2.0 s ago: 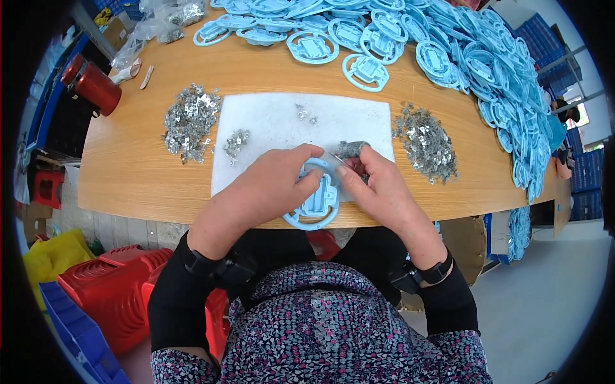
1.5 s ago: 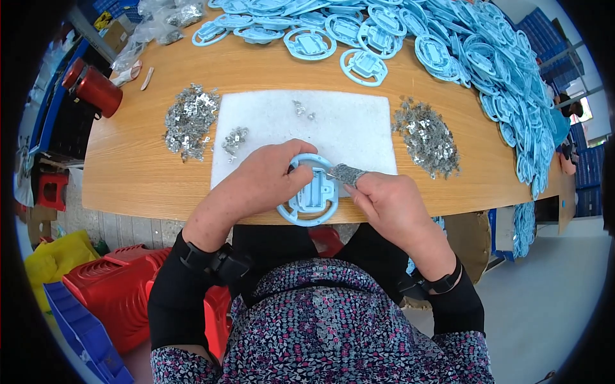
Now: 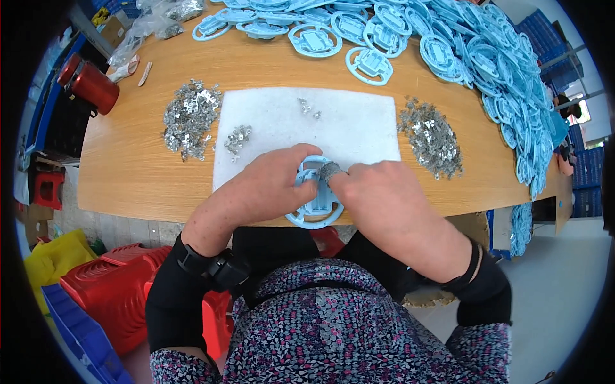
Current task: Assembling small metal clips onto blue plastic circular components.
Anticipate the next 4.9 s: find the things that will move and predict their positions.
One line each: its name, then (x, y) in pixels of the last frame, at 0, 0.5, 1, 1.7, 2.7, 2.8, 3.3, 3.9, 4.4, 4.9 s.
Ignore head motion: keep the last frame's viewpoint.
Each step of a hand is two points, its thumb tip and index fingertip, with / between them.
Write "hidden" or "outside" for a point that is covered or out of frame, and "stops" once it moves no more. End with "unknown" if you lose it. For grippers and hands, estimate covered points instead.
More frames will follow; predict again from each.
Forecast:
light blue plastic wheel: (314, 193) (325, 189) (333, 183) (368, 177) (368, 194) (366, 193) (357, 175) (350, 179) (351, 180) (356, 188)
small thin screwdriver: (347, 169) (366, 160) hidden hidden (421, 163) (419, 163) (416, 153) (401, 177) (397, 172) (403, 163)
small metal clip: hidden hidden hidden hidden (387, 159) (383, 160) (386, 157) (376, 168) hidden hidden
left hand: (311, 183)/(316, 160) (310, 172)/(323, 152) (343, 169)/(364, 161) (341, 166)/(346, 129) (382, 175)/(375, 168) (379, 170)/(374, 166) (354, 162)/(360, 150) (349, 174)/(339, 145) (350, 173)/(337, 145) (354, 184)/(348, 145)
right hand: (351, 194)/(349, 191) (370, 180)/(380, 185) (376, 182)/(378, 194) (397, 189)/(386, 192) (393, 162)/(406, 172) (390, 164)/(403, 174) (394, 160)/(401, 168) (380, 175)/(398, 187) (386, 172)/(397, 179) (382, 173)/(370, 182)

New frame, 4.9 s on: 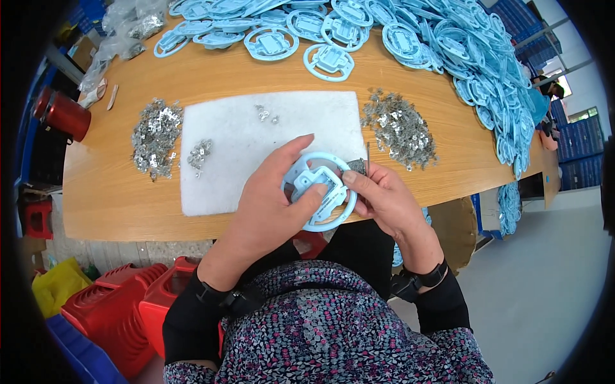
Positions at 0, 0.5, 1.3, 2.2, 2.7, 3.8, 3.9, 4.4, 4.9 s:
light blue plastic wheel: (321, 191) (319, 227) (270, 187) (275, 189) (272, 191) (276, 187) (277, 187) (276, 188) (287, 196)
small thin screwdriver: (368, 159) (367, 196) (279, 115) (287, 156) (268, 179) hidden hidden hidden (323, 155)
left hand: (317, 187)/(309, 148) (317, 207)/(327, 179) (249, 160)/(256, 149) (249, 164)/(262, 151) (246, 161)/(259, 147) (260, 166)/(263, 152) (259, 165)/(262, 153) (261, 166)/(263, 151) (271, 174)/(281, 158)
right hand: (347, 173)/(337, 182) (336, 209)/(357, 203) (280, 123)/(298, 119) (279, 169)/(305, 167) (279, 181)/(291, 178) (320, 183)/(322, 182) (320, 179)/(323, 179) (312, 185)/(305, 180) (322, 168)/(322, 171)

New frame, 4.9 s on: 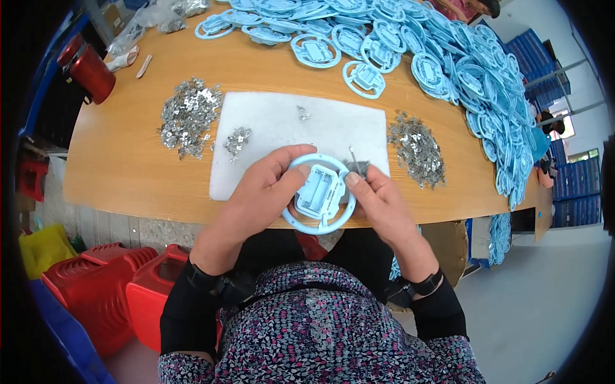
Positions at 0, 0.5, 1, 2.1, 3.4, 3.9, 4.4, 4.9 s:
light blue plastic wheel: (317, 194) (316, 200) (333, 210) (339, 221) hidden hidden hidden hidden
light blue plastic wheel: (315, 50) (315, 50) (315, 50) (315, 50) (315, 50) (320, 42) (296, 176) (255, 214)
small thin screwdriver: (355, 161) (380, 192) (372, 178) (369, 190) hidden hidden (379, 170) (243, 128)
left hand: (308, 171)/(314, 158) (312, 179)/(335, 177) (342, 207)/(360, 200) (347, 212)/(340, 196) (295, 89)/(281, 87) (312, 47)/(318, 45) (292, 134)/(297, 145) (253, 193)/(255, 192)
right hand: (354, 173)/(350, 177) (354, 194)/(352, 184) (349, 200)/(368, 204) (363, 205)/(358, 212) (465, 261)/(460, 263) (462, 230)/(455, 228) (375, 181)/(375, 170) (251, 137)/(269, 131)

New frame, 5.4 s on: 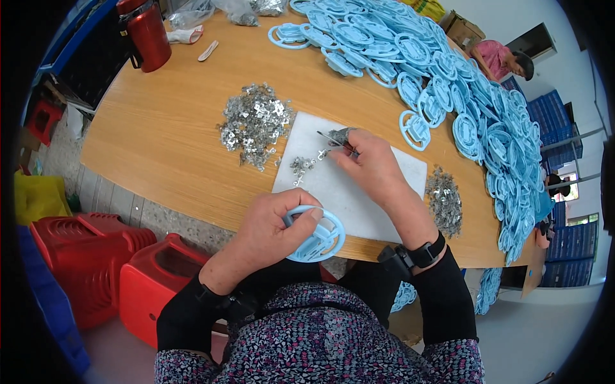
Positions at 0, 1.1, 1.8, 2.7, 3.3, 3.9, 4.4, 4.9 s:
light blue plastic wheel: (313, 234) (323, 219) (321, 223) (349, 224) (385, 181) (386, 226) (375, 221) (375, 222)
small thin screwdriver: (333, 140) (364, 188) (356, 173) (383, 180) (406, 199) (435, 216) (412, 211) (400, 204)
small metal clip: hidden (338, 174) (339, 175) (365, 199) (385, 213) (416, 225) (397, 209) hidden
left hand: (318, 213)/(316, 215) (317, 191)/(322, 195) (309, 188)/(321, 187) (355, 196)/(350, 197) (352, 165)/(354, 145) (380, 235)/(375, 205) (375, 219)/(365, 190) (378, 218)/(366, 195)
right hand: (335, 155)/(350, 154) (350, 203)/(353, 206) (343, 183)/(361, 187) (369, 200)/(366, 203) (388, 213)/(381, 204) (414, 230)/(410, 217) (395, 216)/(399, 212) (396, 217)/(407, 220)

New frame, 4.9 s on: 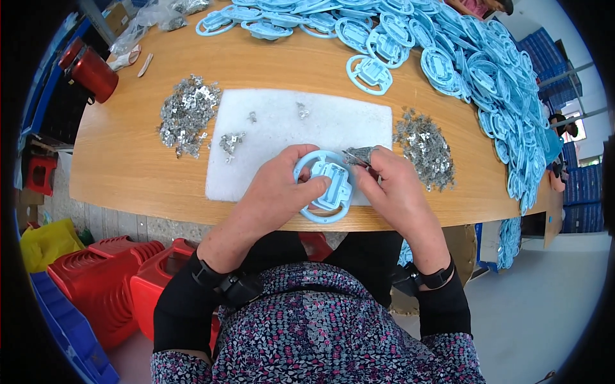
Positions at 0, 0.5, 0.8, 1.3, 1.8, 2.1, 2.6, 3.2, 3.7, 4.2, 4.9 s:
light blue plastic wheel: (323, 186) (323, 186) (324, 186) (323, 188) (323, 187) (322, 187) (332, 189) (315, 186) (311, 180) (343, 183) (335, 189)
small thin screwdriver: (358, 159) (346, 178) (362, 172) (353, 157) (339, 177) (333, 178) (363, 158) (356, 187) (349, 213) (383, 174) (391, 170)
left hand: (328, 180)/(317, 157) (324, 179)/(313, 155) (322, 179)/(311, 156) (327, 182)/(316, 156) (324, 180)/(314, 154) (324, 181)/(314, 155) (327, 185)/(325, 157) (316, 165)/(331, 161) (316, 163)/(328, 156) (316, 169)/(319, 141) (339, 168)/(340, 165)
right hand: (356, 175)/(372, 177) (359, 187)/(368, 189) (363, 187)/(378, 192) (350, 175)/(369, 176) (347, 190)/(361, 196) (341, 188)/(354, 196) (362, 170)/(357, 183) (355, 186)/(348, 185) (331, 215)/(333, 214) (370, 190)/(361, 178) (405, 166)/(416, 175)

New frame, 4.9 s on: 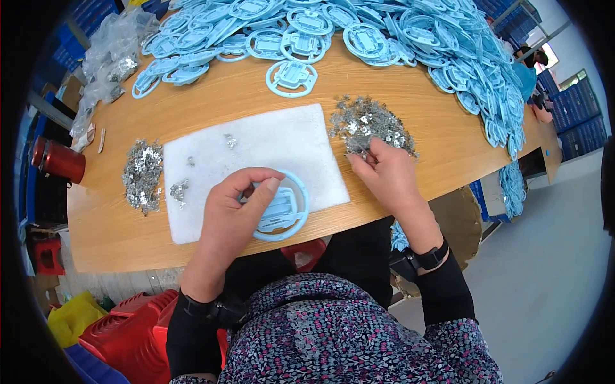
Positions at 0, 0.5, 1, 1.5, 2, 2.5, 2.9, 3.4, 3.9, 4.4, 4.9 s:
light blue plastic wheel: (278, 205) (288, 210) (280, 195) (279, 195) (280, 198) (281, 197) (285, 202) (286, 203) (290, 225) (276, 236) (255, 209)
small thin screwdriver: (324, 171) (329, 166) (333, 157) (314, 170) (299, 180) (328, 162) (325, 160) (317, 161) (313, 179) (325, 180) (237, 132)
left hand: (274, 185)/(278, 180) (297, 190)/(292, 181) (278, 189)/(274, 163) (277, 191)/(264, 169) (282, 194)/(267, 167) (277, 191)/(270, 167) (285, 200)/(273, 171) (281, 202)/(272, 171) (280, 212)/(284, 182) (268, 220)/(280, 190) (235, 191)/(239, 174)
right hand: (354, 158)/(370, 162) (311, 182)/(308, 175) (315, 174)/(329, 176) (304, 184)/(326, 189) (303, 186)/(320, 189) (313, 172)/(326, 176) (308, 177)/(321, 178) (306, 177)/(308, 179) (309, 203)/(305, 204) (299, 204)/(324, 197) (242, 141)/(257, 134)

